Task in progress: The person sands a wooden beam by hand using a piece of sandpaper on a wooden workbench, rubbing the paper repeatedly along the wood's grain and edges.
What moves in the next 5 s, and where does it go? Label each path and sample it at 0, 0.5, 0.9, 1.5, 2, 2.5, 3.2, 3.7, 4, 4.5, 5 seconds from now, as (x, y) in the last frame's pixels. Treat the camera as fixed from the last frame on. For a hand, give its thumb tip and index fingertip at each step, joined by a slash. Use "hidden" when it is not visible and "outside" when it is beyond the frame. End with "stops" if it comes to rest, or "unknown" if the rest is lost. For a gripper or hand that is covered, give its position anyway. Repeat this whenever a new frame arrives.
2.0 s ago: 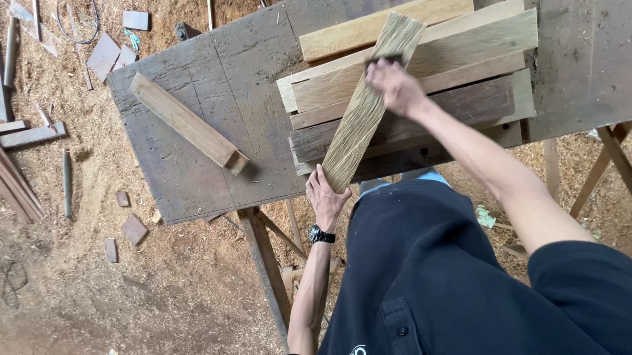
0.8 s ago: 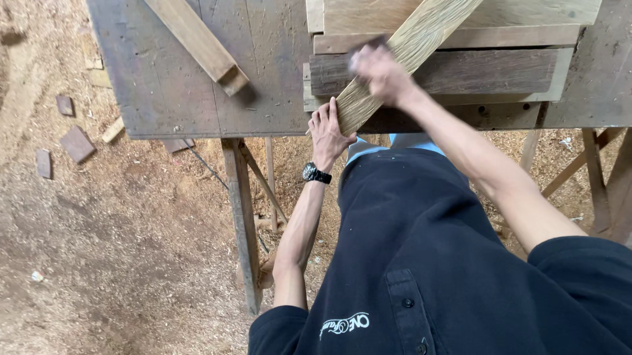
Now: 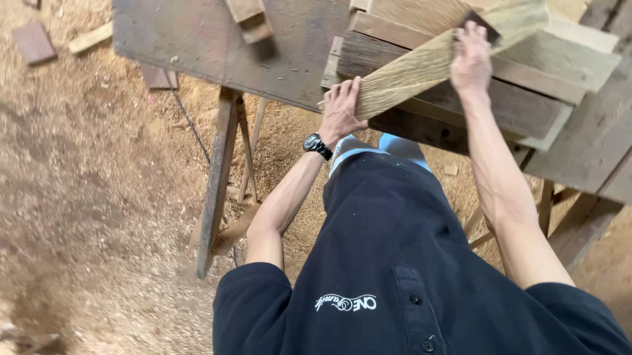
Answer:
pale plank with wavy grain: (439, 59) (436, 54) (427, 58) (441, 69) (484, 31) (436, 35) (464, 38) stops
dark brown sandpaper piece: (478, 30) (452, 64) (458, 62) (514, 99) (547, 129) (496, 67) (456, 84) (468, 82) (473, 92) (475, 89) (478, 89)
light brown wooden beam with tenon ends: (247, 12) (247, 12) (247, 12) (247, 12) (247, 12) (247, 12) outside outside outside (446, 37) (437, 62)
left hand: (363, 126)/(355, 77) (354, 86)/(366, 33) (352, 71)/(372, 19) (356, 66)/(389, 14) (386, 32)/outside (401, 24)/(405, 1) (244, 10)/(198, 11) (251, 10)/(226, 15) (258, 22)/(264, 31) (392, 98)/(393, 102) (395, 132)/(395, 123)
right hand: (457, 43)/(451, 33) (437, 79)/(435, 65) (441, 75)/(442, 58) (502, 115)/(506, 104) (537, 139)/(542, 132) (488, 89)/(493, 74) (445, 99)/(442, 89) (457, 95)/(457, 85) (456, 99)/(458, 90) (477, 99)/(471, 94) (462, 109)/(466, 93)

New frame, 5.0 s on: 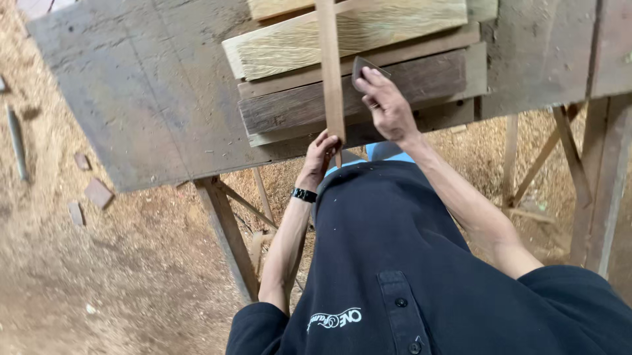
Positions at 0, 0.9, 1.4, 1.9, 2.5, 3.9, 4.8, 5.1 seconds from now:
dark brown sandpaper piece: (368, 73) (335, 50) (340, 60) (337, 43) (342, 73) (337, 32) (350, 67) (347, 53)
light brown wooden beam with tenon ends: (330, 64) (312, 48) (321, 41) (324, 30) (317, 45) (324, 47) (328, 44) (329, 42)
left hand: (335, 139)/(337, 128) (356, 125)/(333, 104) (363, 118)/(341, 99) (360, 112)/(335, 92) (362, 118)/(341, 95) (364, 119)/(342, 94) (365, 120)/(346, 91) (365, 121)/(347, 95)
right hand: (366, 98)/(359, 82) (334, 71)/(320, 65) (334, 78)/(326, 69) (329, 69)/(320, 59) (335, 93)/(324, 83) (323, 56)/(318, 45) (336, 87)/(331, 71) (331, 73)/(326, 57)

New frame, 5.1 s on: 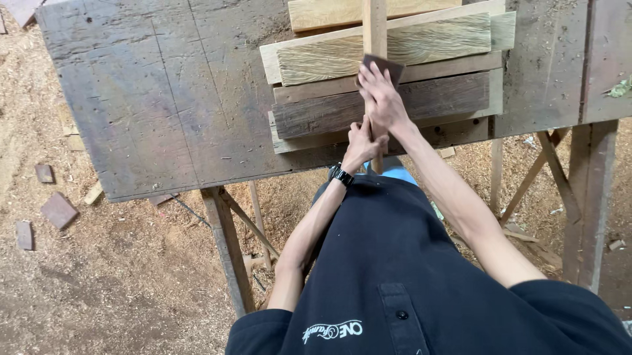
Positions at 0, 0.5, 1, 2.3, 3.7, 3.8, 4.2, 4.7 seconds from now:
dark brown sandpaper piece: (380, 73) (376, 94) (380, 84) (389, 53) (376, 19) (373, 0) (370, 23) (371, 29)
light brown wooden beam with tenon ends: (375, 59) (377, 62) (376, 65) (381, 63) (383, 34) stops
left hand: (386, 139)/(369, 114) (385, 142)/(373, 115) (386, 141)/(373, 116) (391, 137)/(367, 109) (385, 88)/(380, 66) (385, 88)/(380, 66) (387, 86)/(382, 63) (386, 92)/(382, 71)
right hand: (363, 90)/(359, 76) (362, 112)/(357, 100) (363, 102)/(359, 89) (372, 74)/(366, 60) (378, 37)/(366, 43) (384, 18)/(368, 28) (379, 34)/(365, 42) (373, 50)/(359, 52)

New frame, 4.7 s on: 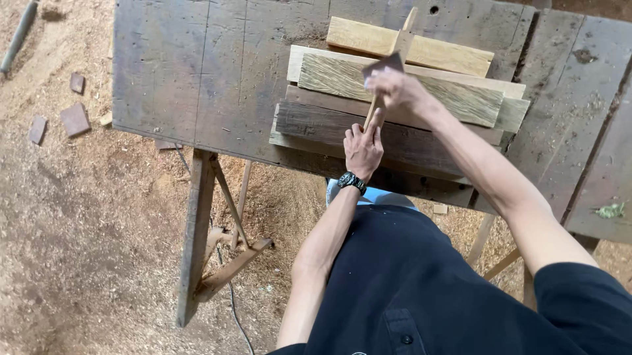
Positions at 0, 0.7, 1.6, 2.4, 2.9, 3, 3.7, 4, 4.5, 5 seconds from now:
dark brown sandpaper piece: (383, 70) (385, 71) (383, 82) (387, 89) (397, 74) (396, 83) (398, 102) (399, 102) (399, 103) (402, 89)
light brown wooden beam with tenon ends: (387, 79) (381, 92) (382, 88) (386, 96) (390, 92) (389, 93) (388, 90) (392, 102) (393, 96) (395, 79)
left hand: (376, 129)/(376, 109) (372, 142)/(370, 122) (374, 143)/(370, 128) (376, 146)/(372, 129) (380, 140)/(377, 120) (381, 139)/(377, 118) (378, 135)/(371, 115) (379, 142)/(370, 122) (379, 139)/(373, 115) (379, 130)/(375, 107)
right hand: (379, 89)/(366, 86) (372, 87)/(364, 78) (366, 91)/(362, 83) (371, 101)/(367, 91) (381, 89)/(375, 77) (380, 95)/(377, 84) (384, 115)/(377, 103) (380, 115)/(379, 103) (385, 112)/(382, 99) (385, 100)/(381, 89)

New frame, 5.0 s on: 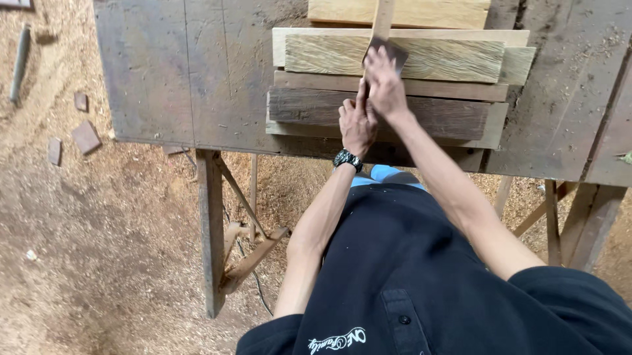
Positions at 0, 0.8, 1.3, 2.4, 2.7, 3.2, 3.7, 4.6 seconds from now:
dark brown sandpaper piece: (386, 56) (389, 42) (387, 56) (391, 44) (387, 36) (379, 16) (382, 9) (391, 67)
light brown wooden beam with tenon ends: (376, 47) (367, 45) (369, 44) (372, 76) (346, 81) (366, 69) (369, 70) (384, 74)
left hand: (368, 104)/(360, 81) (370, 101)/(358, 78) (373, 105)/(357, 78) (118, 302)/(162, 306) (342, 140)/(340, 127) (364, 128)/(353, 106) (366, 128)/(357, 106) (379, 135)/(372, 100)
right hand: (370, 72)/(365, 60) (372, 56)/(370, 43) (370, 67)/(370, 55) (370, 55)/(369, 44) (368, 51)/(366, 40) (362, 37)/(357, 30) (364, 29)/(359, 20) (375, 80)/(371, 68)

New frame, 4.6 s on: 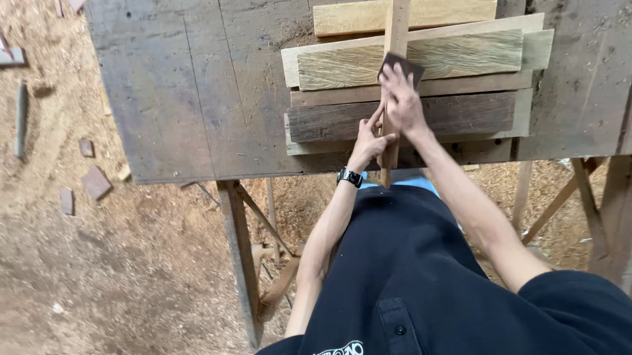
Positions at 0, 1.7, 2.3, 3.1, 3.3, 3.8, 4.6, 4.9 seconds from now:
dark brown sandpaper piece: (401, 72) hidden hidden (422, 19) (413, 43) (407, 110) (391, 96) (395, 40)
light brown wooden beam with tenon ends: (393, 79) (395, 72) (391, 65) (388, 67) (387, 73) (388, 77) stops
right hand: (386, 86)/(380, 74) outside/(412, 4) outside (435, 14)/(431, 14) (437, 36)/(437, 32) (414, 122)/(401, 102) (380, 110)/(399, 92) (386, 49)/(407, 36)

